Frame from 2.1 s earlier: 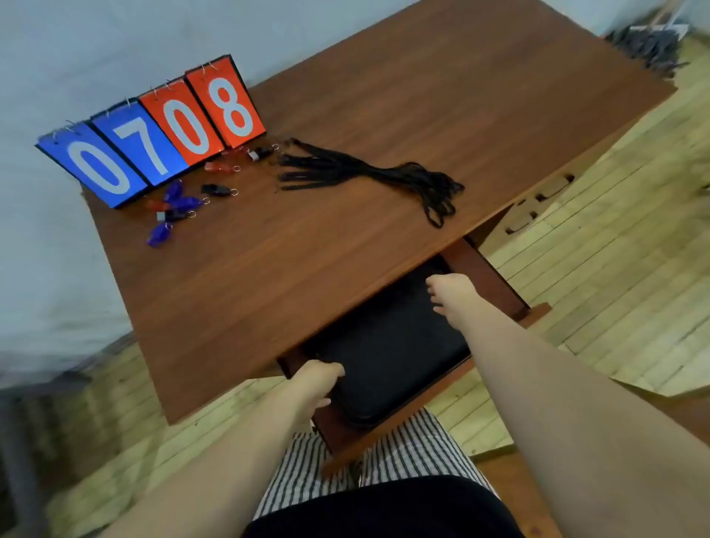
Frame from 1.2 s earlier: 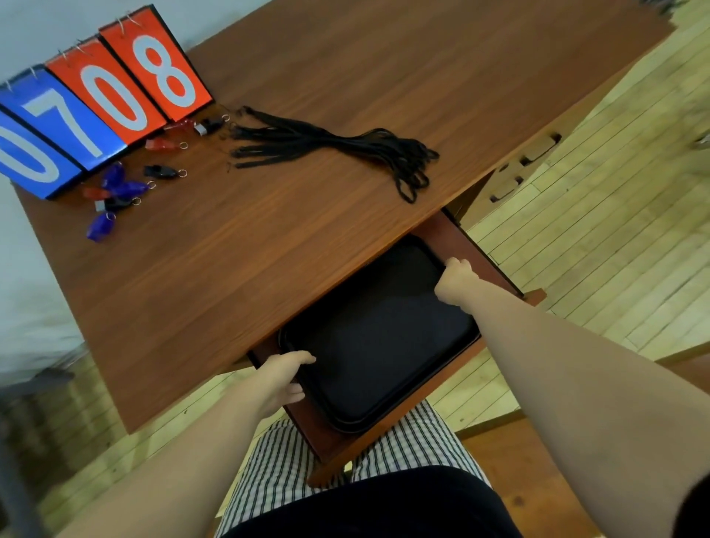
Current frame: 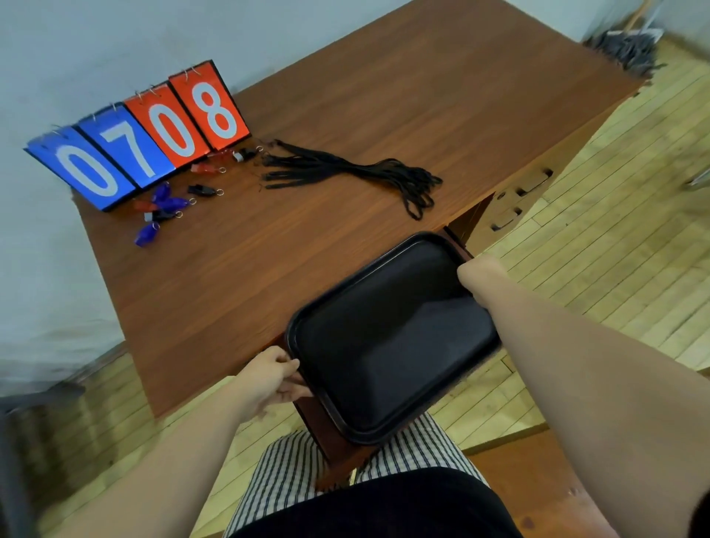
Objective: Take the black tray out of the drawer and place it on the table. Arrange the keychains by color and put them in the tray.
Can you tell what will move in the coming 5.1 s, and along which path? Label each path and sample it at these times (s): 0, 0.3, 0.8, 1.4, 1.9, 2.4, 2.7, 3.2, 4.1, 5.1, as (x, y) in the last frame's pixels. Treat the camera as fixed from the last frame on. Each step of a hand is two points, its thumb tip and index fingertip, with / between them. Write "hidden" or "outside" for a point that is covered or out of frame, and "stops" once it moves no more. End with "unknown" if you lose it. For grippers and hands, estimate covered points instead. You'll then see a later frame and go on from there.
black plastic tray: (392, 335) (358, 318) (300, 298) (256, 272) (245, 263) (243, 262) (245, 262) (243, 264) stops
left hand: (296, 364)/(298, 367) (257, 347)/(262, 353) (207, 342)/(203, 334) (163, 312)/(159, 304) (154, 295)/(143, 278) (151, 300)/(147, 296) (157, 305)/(151, 298) (153, 304)/(153, 298) (150, 300)/(146, 285) (155, 284)/(126, 262)
right hand: (465, 276)/(468, 272) (427, 256)/(425, 254) (368, 239)/(370, 227) (331, 222)/(324, 206) (319, 211)/(314, 197) (317, 211)/(314, 202) (324, 213)/(319, 212) (333, 219)/(330, 220) (326, 230)/(324, 233) (289, 223)/(285, 199)

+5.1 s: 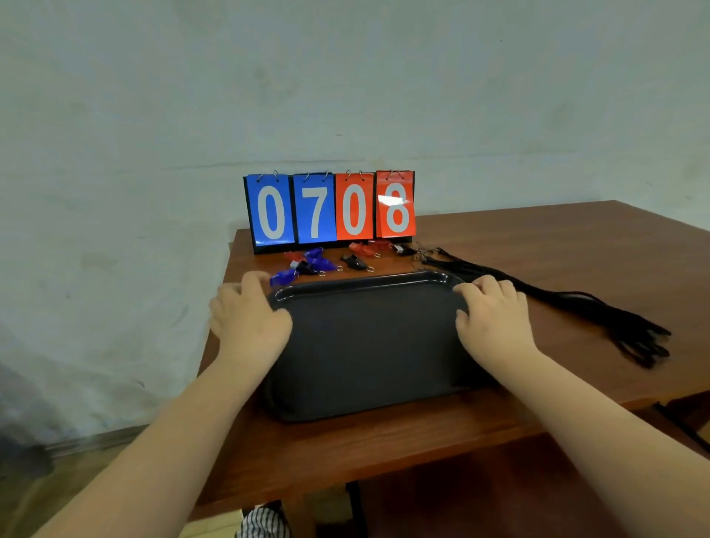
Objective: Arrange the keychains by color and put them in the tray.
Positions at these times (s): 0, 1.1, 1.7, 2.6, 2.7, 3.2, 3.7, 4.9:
blue whistle keychain: (284, 277) hidden (293, 275) (249, 277) (251, 277) (278, 278) (271, 270) (276, 278)
blue whistle keychain: (322, 264) (325, 264) (287, 247) (289, 275) (289, 278) (299, 275) (309, 272) (317, 269)
black whistle keychain: (355, 262) hidden (308, 251) (260, 263) (262, 264) (281, 264) (272, 255) (278, 261)
black whistle keychain with grey tip: (303, 267) (303, 267) (303, 267) (303, 267) (303, 267) (317, 264) (322, 262) hidden
left hand: (277, 314)/(266, 277) (310, 254)/(313, 254) (274, 231)/(293, 235) (244, 253)/(241, 251) (247, 254)/(245, 253) (279, 250)/(277, 249) (267, 245)/(270, 246) (273, 248)/(271, 247)
right hand: (458, 307)/(458, 281) (326, 267)/(331, 257) (286, 254)/(291, 238) (288, 278)/(272, 267) (293, 274)/(280, 267) (297, 273)/(309, 264) (299, 272)/(309, 247) (310, 272)/(316, 261)

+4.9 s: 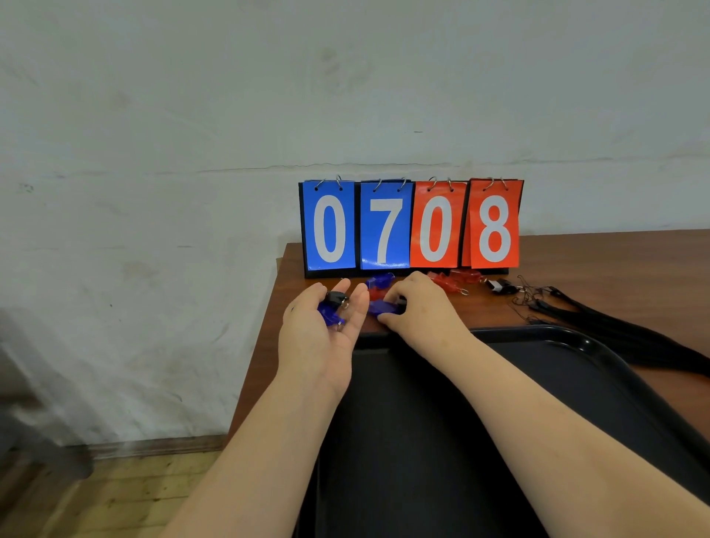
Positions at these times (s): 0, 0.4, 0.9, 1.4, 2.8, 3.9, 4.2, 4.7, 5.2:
blue whistle keychain: (330, 316) (330, 315) (321, 308) (310, 302) (303, 308) (291, 312) (292, 312) (337, 307) (347, 321)
blue whistle keychain: (384, 308) (348, 270) (325, 304) (329, 314) (314, 322) (307, 329) (308, 329) (343, 333) (348, 350)
black whistle keychain: (336, 300) (345, 307) (341, 298) (336, 289) (309, 288) (293, 295) (294, 295) (301, 298) (308, 302)
black whistle keychain with grey tip: hidden (380, 277) (355, 308) (348, 299) (313, 296) (302, 300) (303, 300) (353, 289) (365, 308)
red whistle keychain: hidden hidden hidden hidden (348, 278) (349, 353) (349, 354) (344, 353) (344, 353)
left hand: (331, 283)/(328, 280) (318, 278)/(334, 278) (318, 275)/(336, 275) (322, 277)/(331, 264) (312, 270)/(305, 269) (298, 279)/(296, 284) (301, 278)/(300, 284) (348, 269)/(359, 269) (365, 287)/(380, 287)
right hand: (376, 312)/(383, 296) (346, 284)/(355, 266) (319, 308)/(315, 277) (376, 306)/(367, 283) (363, 285)/(353, 288) (362, 361)/(350, 343) (358, 360)/(347, 344) (376, 295)/(364, 261) (381, 305)/(355, 282)

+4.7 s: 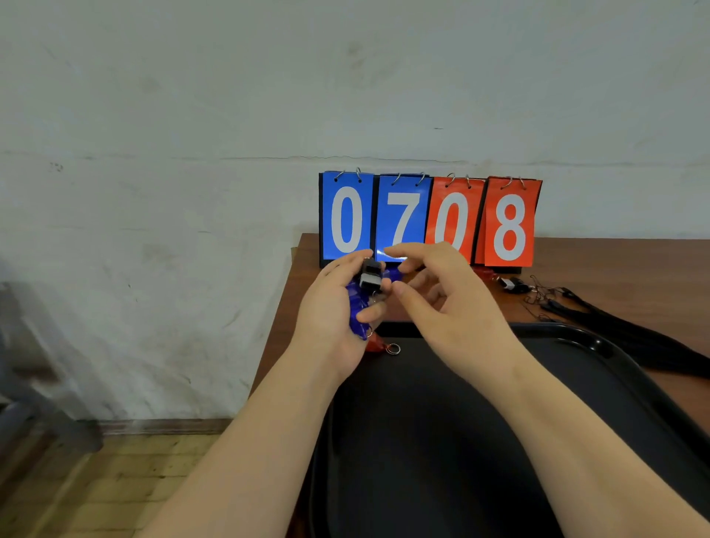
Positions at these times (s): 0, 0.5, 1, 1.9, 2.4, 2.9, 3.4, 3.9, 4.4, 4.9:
blue whistle keychain: (354, 294) (363, 307) (298, 276) (286, 280) (285, 279) (284, 280) (284, 281) (261, 298) (257, 348) (248, 351)
blue whistle keychain: (358, 319) (363, 335) hidden hidden hidden hidden hidden hidden hidden hidden
black whistle keychain: (319, 284) (326, 288) (332, 292) (324, 291) (323, 289) (323, 290) (322, 291) (299, 296) (300, 365) (291, 363)
black whistle keychain with grey tip: (371, 277) (382, 295) (393, 334) (371, 365) (362, 354) stops
left hand: (366, 257)/(376, 259) (382, 276)/(396, 276) (323, 268)/(324, 262) (305, 276)/(306, 263) (303, 271)/(303, 261) (304, 275)/(304, 263) (302, 275)/(302, 264) (282, 287)/(281, 279) (273, 337)/(281, 327) (270, 341)/(276, 329)
right hand: (394, 283)/(384, 249) (398, 293)/(374, 269) (392, 352)/(389, 324) (376, 370)/(372, 362) (385, 350)/(357, 343) (383, 358)/(360, 343) (383, 346)/(355, 335) (387, 348)/(380, 333) (387, 374)/(389, 375) (390, 363)/(379, 358)

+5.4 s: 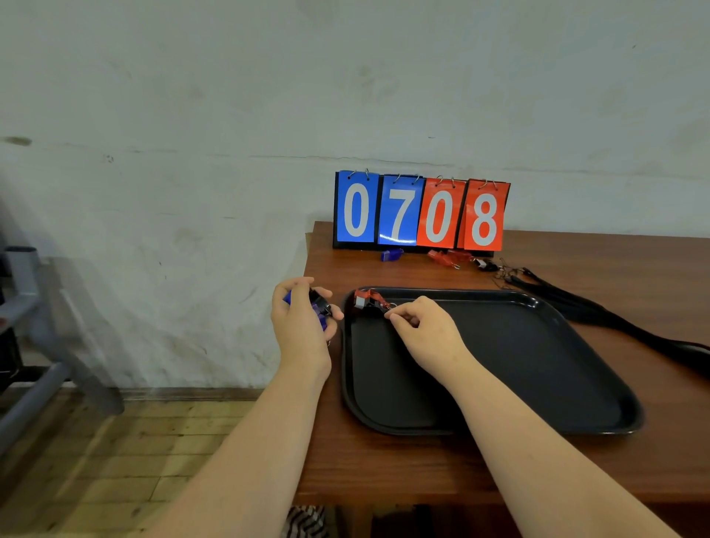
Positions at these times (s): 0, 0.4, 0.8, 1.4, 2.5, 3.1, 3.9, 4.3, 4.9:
blue whistle keychain: (290, 298) (306, 300) (309, 300) (312, 300) stops
blue whistle keychain: (322, 322) (319, 317) (322, 319) (388, 304) (369, 318) stops
black whistle keychain: (318, 303) (313, 298) (316, 298) (319, 298) (320, 299) (321, 299) (320, 294) (363, 273) (369, 329)
right hand: (394, 311)/(385, 307) (350, 305)/(346, 294) (320, 332)/(322, 316) (389, 314)/(390, 300) (386, 319)/(376, 305) (384, 317)/(375, 293) (328, 303)/(329, 282) (363, 283)/(362, 273) (379, 333)/(374, 318)

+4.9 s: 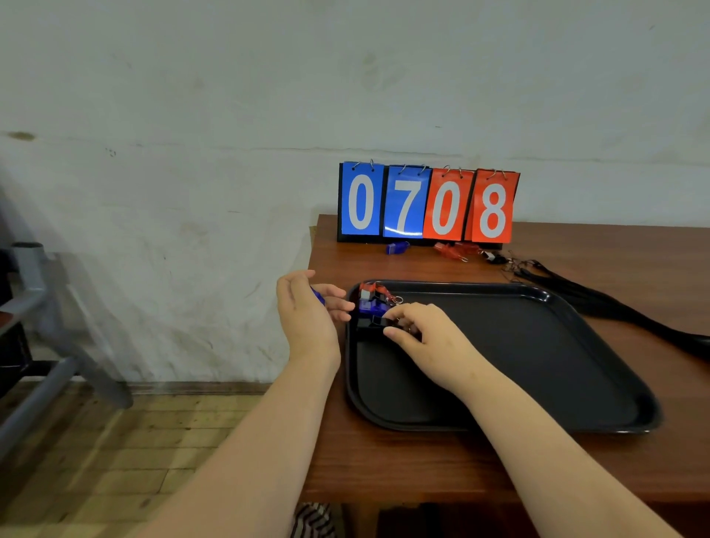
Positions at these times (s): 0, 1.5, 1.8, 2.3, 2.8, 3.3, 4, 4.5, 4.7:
blue whistle keychain: (318, 296) (321, 295) (317, 291) (321, 286) (414, 286) (379, 330) (374, 334) stops
left hand: (305, 280)/(314, 270) (309, 280)/(321, 272) stops
right hand: (384, 327)/(379, 312) (392, 316)/(385, 305) (321, 295)/(319, 288) (320, 295)/(320, 282) (415, 290)/(409, 278) (381, 335)/(374, 314) (377, 342)/(381, 324) (384, 333)/(379, 323) (385, 330)/(376, 319)

